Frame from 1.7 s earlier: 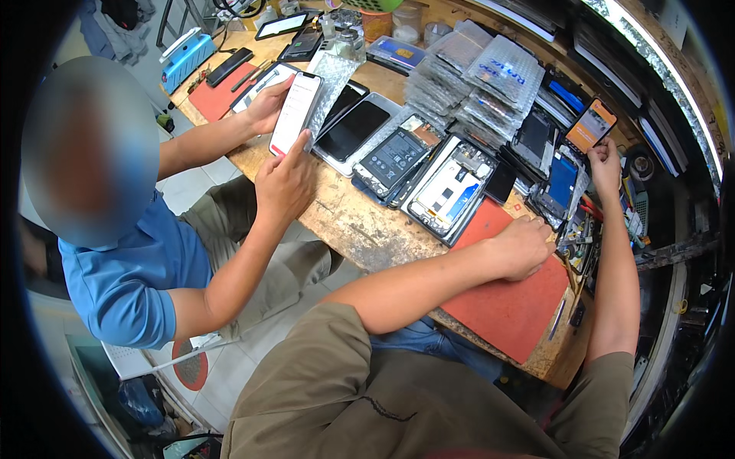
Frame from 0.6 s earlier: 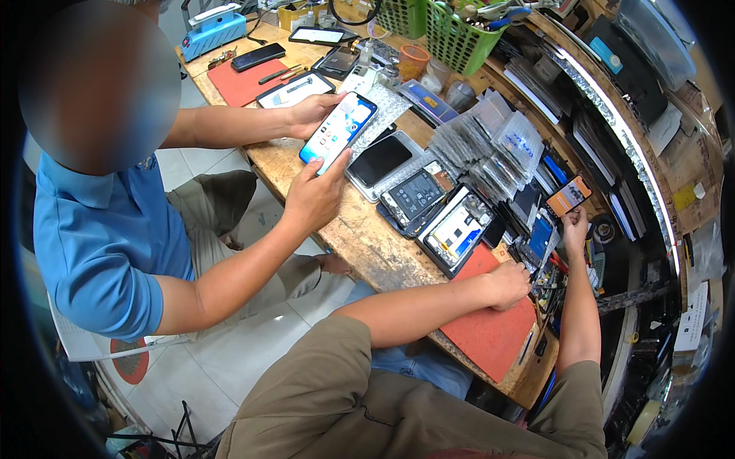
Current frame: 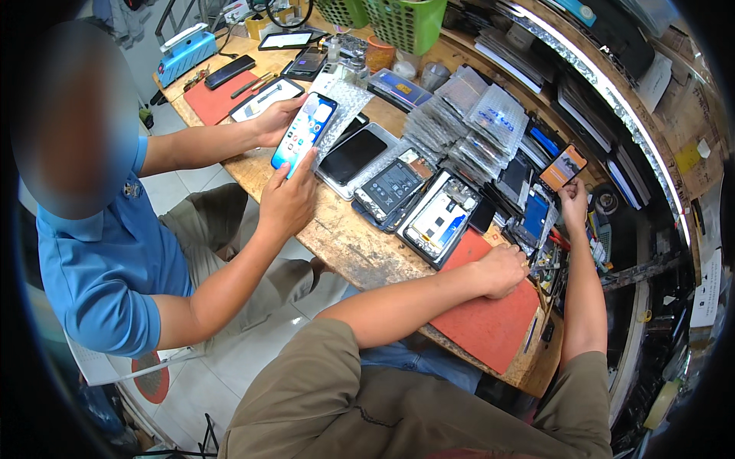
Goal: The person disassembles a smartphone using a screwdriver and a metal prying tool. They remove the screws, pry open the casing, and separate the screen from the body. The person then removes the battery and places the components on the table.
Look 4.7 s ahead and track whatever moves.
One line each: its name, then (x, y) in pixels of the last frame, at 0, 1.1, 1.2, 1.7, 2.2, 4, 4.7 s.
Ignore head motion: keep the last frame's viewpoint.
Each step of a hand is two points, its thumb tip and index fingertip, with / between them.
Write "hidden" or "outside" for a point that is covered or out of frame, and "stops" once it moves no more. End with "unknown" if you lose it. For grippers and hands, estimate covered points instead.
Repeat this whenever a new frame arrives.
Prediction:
left hand: (512, 286)/(515, 273) (512, 284)/(517, 271) (515, 290)/(522, 276) (527, 287)/(538, 272) (541, 274)/(555, 259) (513, 286)/(517, 271) (512, 288)/(516, 274)
right hand: (561, 189)/(567, 180) (490, 185)/(490, 170) (421, 186)/(404, 161) (327, 156)/(299, 139) (377, 145)/(348, 113) (518, 301)/(514, 295) (519, 302)/(515, 296)

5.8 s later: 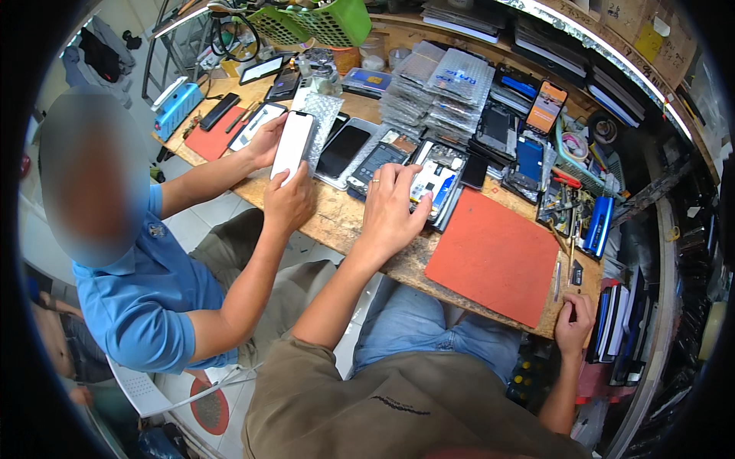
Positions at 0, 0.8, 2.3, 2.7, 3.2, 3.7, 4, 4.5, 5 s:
bubble wrap sleeve: (323, 115) (323, 115) (323, 115) (323, 115) (358, 139) (352, 155) (370, 140) (331, 93) (333, 97)
left hand: (434, 196)/(421, 167) (451, 198)/(428, 155) (413, 237)/(409, 239) (379, 160)/(376, 139) (333, 154)/(331, 146) (333, 156)/(325, 139) (329, 158)/(327, 147) (288, 85)/(288, 81) (276, 88)/(278, 83)
right hand: (570, 302)/(568, 297) (557, 310)/(557, 303) (555, 311)/(557, 301) (557, 308)/(557, 301) (553, 310)/(555, 301) stops

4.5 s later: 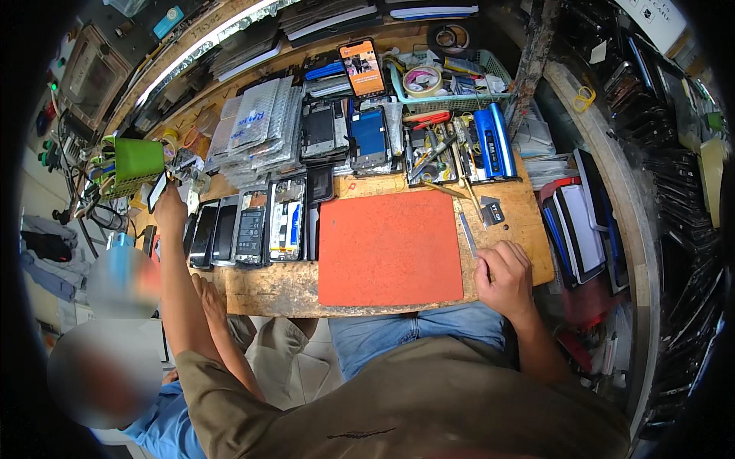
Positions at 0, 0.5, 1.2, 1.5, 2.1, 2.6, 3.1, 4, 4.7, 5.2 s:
bubble wrap sleeve: (189, 197) (181, 210) (164, 237) (164, 237) (164, 237) (164, 237) (164, 237) (164, 237) (172, 239) (172, 231)
black smartphone with loose screen: (203, 232) (203, 232) (198, 238) (196, 240) (198, 238) (199, 237) (200, 235) (186, 225) (198, 236) (198, 236)
left hand: (174, 199)/(173, 195) (171, 203)/(172, 197) (213, 234)/(198, 219) (211, 227)/(194, 219) (213, 234)/(193, 220) (217, 236)/(199, 217) (216, 241)/(197, 227) (212, 221)/(197, 213) (201, 218)/(188, 221) (237, 185)/(220, 172)

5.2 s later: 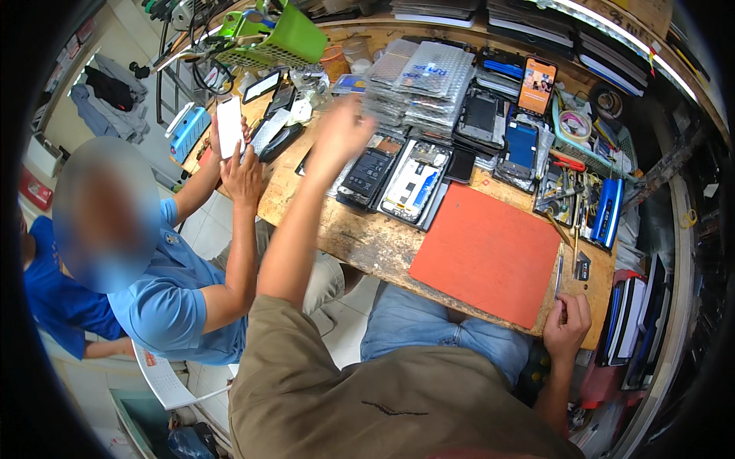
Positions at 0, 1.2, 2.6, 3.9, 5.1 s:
left hand: (372, 121)/(358, 99) (543, 230)/(543, 216) (543, 227)/(542, 213) (401, 344)/(438, 339) (186, 107)/(195, 101)

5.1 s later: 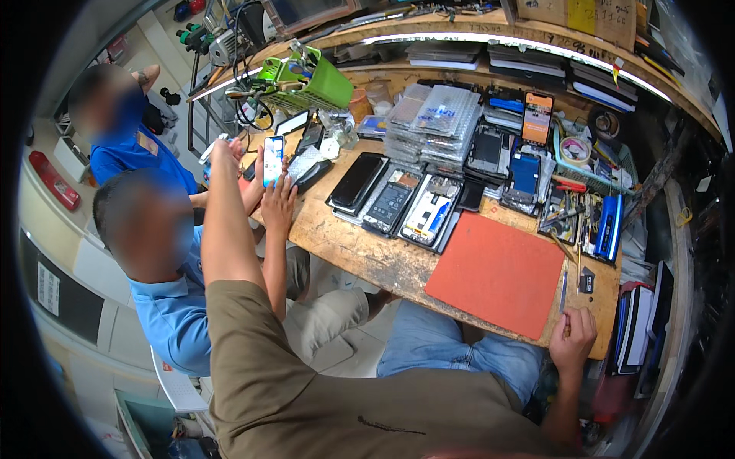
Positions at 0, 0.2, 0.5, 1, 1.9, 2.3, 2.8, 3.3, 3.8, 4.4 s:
left hand: (224, 138)/(232, 133) (228, 105)/(238, 104) (394, 355)/(404, 330) (381, 374)/(420, 361) (386, 378)/(440, 364) stops
right hand: (565, 321)/(567, 316) (565, 321)/(567, 315) (558, 322)/(562, 317) (565, 308)/(567, 305) (548, 142)/(552, 137) stops

